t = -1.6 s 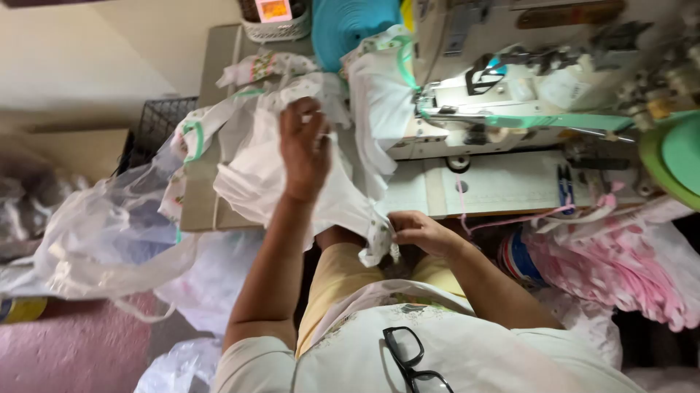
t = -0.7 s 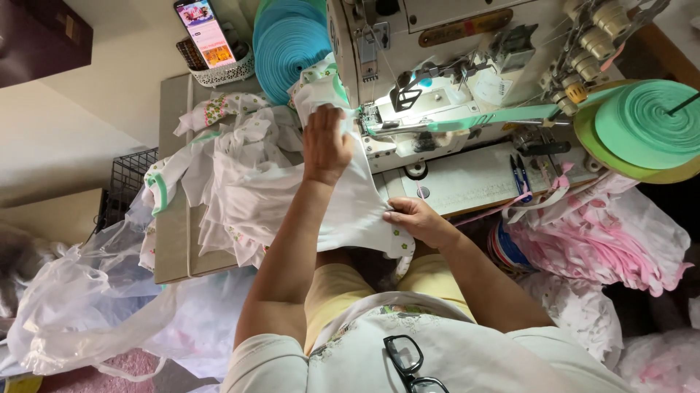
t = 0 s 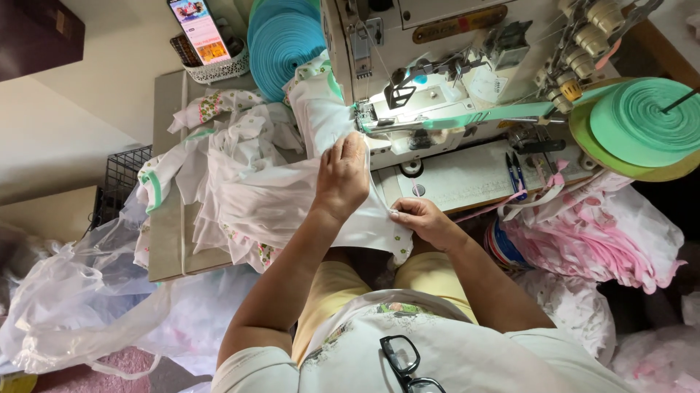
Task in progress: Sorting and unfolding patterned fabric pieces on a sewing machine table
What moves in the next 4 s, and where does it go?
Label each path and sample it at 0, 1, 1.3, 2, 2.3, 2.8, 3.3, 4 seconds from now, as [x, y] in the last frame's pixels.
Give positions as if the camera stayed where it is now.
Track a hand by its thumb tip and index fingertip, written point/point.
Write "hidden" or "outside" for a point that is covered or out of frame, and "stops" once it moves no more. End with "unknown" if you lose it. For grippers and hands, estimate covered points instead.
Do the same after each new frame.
white green-dotted baby shirt: [345, 216] [347, 161] [348, 146] [362, 181] [359, 172] [341, 163] [322, 121] [306, 97]
left hand: [365, 158]/[363, 140] [313, 171]/[306, 155] [318, 122]/[308, 98] [351, 228]/[355, 229] [368, 236]/[369, 219] [328, 166]/[324, 150] [338, 119]/[335, 110] [320, 100]/[329, 88]
right hand: [392, 216]/[390, 220] [394, 199]/[393, 206] [382, 182]/[383, 188] [480, 192]/[475, 189] [382, 171]/[380, 171] [382, 179]/[379, 186] [376, 181]/[373, 183] [368, 157]/[360, 144]

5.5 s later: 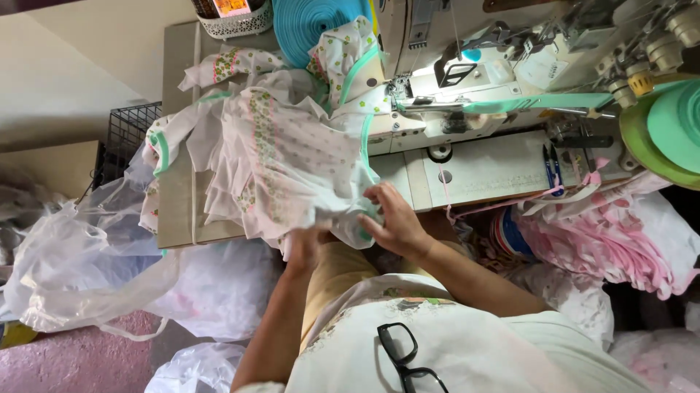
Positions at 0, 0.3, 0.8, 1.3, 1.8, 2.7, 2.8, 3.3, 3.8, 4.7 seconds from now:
white green-dotted baby shirt: [312, 158] [362, 164] [379, 160] [379, 143] [371, 146] [364, 112] [356, 106] [325, 88] [322, 59] [305, 76]
white green-dotted baby shirt: hidden hidden hidden hidden hidden hidden hidden hidden [248, 175] [171, 150]
left hand: [320, 224]/[330, 221] [391, 139]/[402, 119] [385, 122]/[373, 98] [391, 178]/[397, 157] [369, 108]/[363, 78] [347, 173]/[357, 165] [343, 150]/[351, 143] [319, 156]/[306, 136] [232, 166]/[232, 138] [26, 148]/[13, 119]
right hand: [359, 216]/[365, 195] [381, 183]/[380, 181] [428, 170]/[425, 176] [432, 176]/[427, 175] [407, 184]/[405, 189] [403, 155]/[404, 132] [401, 140]/[399, 123] [382, 134]/[376, 121] [304, 107]/[299, 91] [235, 141]/[222, 119]

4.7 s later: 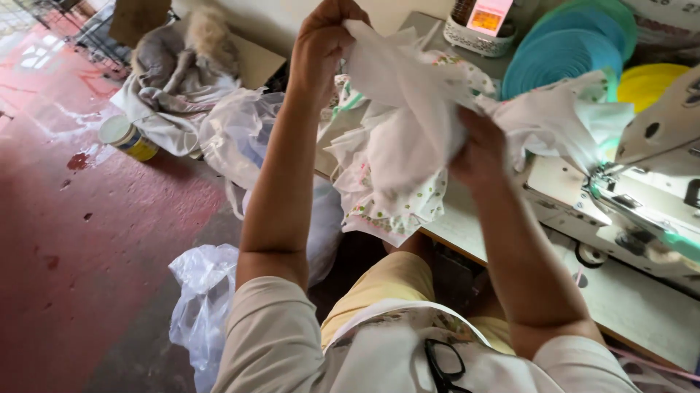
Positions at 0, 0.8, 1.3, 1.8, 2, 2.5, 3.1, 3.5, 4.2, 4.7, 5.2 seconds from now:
white green-dotted baby shirt: [407, 109] [471, 231] [508, 251] [478, 214] [445, 207] [446, 212] [430, 232] [453, 204] [486, 221] [487, 225] [503, 211]
left hand: [348, 49]/[361, 26] [413, 182]/[417, 159] [467, 273]/[470, 243] [388, 180]/[398, 176] [378, 151]/[387, 125] [385, 251]/[396, 242] [370, 196]/[379, 189] [529, 169]/[553, 148] [534, 197]/[559, 190] [552, 211]/[568, 188] [474, 218]/[486, 205]
right hand: [445, 133]/[453, 111] [524, 231]/[532, 239] [542, 252]/[539, 230] [614, 240]/[618, 228] [564, 234]/[571, 230] [461, 238]/[463, 222] [434, 246]/[438, 249] [495, 238]/[492, 234] [539, 268]/[533, 272] [541, 280]/[537, 283] [534, 263]/[529, 268]

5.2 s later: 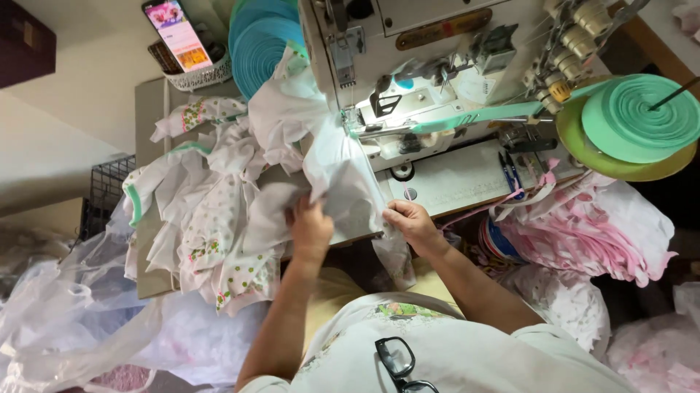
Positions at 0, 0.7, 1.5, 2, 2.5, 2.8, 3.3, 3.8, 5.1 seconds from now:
white green-dotted baby shirt: [339, 186] [347, 159] [347, 170] [345, 183] [322, 145] [321, 145] [305, 115] [280, 105] [280, 181]
left hand: [324, 210]/[323, 193] [343, 198]/[350, 192] [363, 240]/[370, 230] [323, 204]/[332, 195] [325, 137]/[329, 133] [354, 174]/[345, 154] [325, 119]/[327, 104] [277, 122]/[282, 114] [316, 200]/[319, 194]
right hand: [383, 209]/[383, 216] [379, 181]/[366, 158] [369, 171]/[369, 178] [376, 190]/[375, 198] [369, 174]/[368, 181] [377, 197]/[373, 197] [362, 163]/[354, 154] [364, 175]/[356, 154] [340, 227]/[341, 219]

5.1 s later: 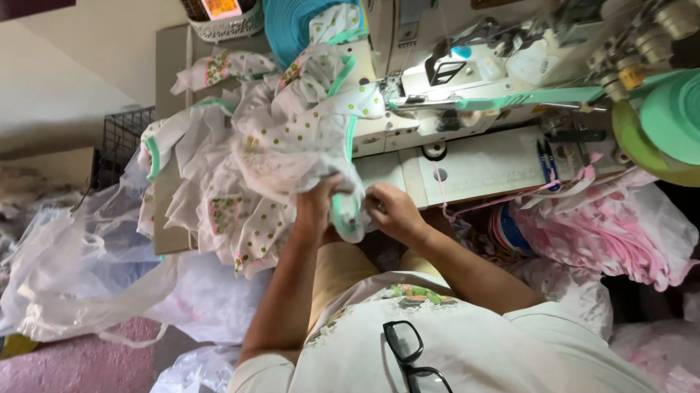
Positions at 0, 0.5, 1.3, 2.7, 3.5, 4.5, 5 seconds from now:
white green-dotted baby shirt: [306, 147] [339, 151] [372, 172] [359, 130] [340, 113] [322, 69] [320, 61]
white green-dotted baby shirt: hidden hidden hidden hidden [236, 187] [242, 182] [211, 221]
left hand: [342, 171]/[344, 165] [365, 122]/[371, 103] [380, 135]/[378, 114] [373, 135]/[372, 120] [333, 104]/[332, 117] [208, 140]/[208, 134] [130, 188]/[118, 170]
right hand: [364, 202]/[365, 193] [353, 193]/[352, 189] [418, 186]/[413, 183] [404, 169]/[402, 170] [400, 132]/[394, 125] [296, 117]/[295, 113] [282, 151]/[272, 133]

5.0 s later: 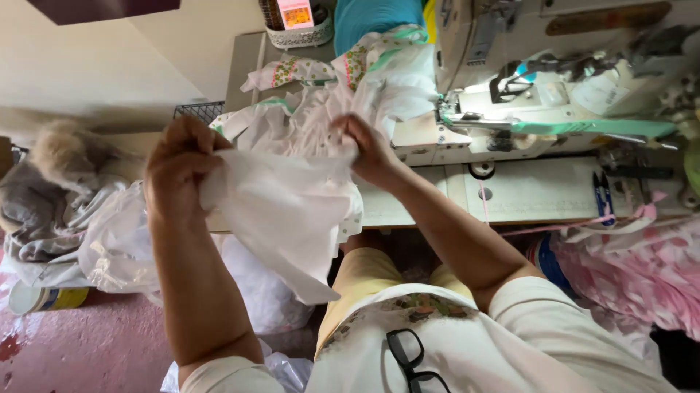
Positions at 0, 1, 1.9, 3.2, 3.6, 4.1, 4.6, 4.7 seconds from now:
white green-dotted baby shirt: [284, 202] [409, 191] [404, 200] [425, 143] [431, 149] [433, 163] [439, 178] [433, 174]
left hand: [218, 164]/[211, 148] [406, 108]/[409, 96] [428, 147]/[436, 129] [427, 147]/[428, 128] [413, 169]/[419, 169] [429, 255]/[439, 242] [415, 242]/[432, 239] [409, 241]/[425, 236]
right hand: [343, 152]/[337, 134] [432, 210]/[428, 200] [450, 200]/[442, 200] [443, 188]/[454, 190] [452, 161]/[445, 156] [446, 220]/[442, 209] [468, 175]/[467, 169] [448, 176]/[445, 178]

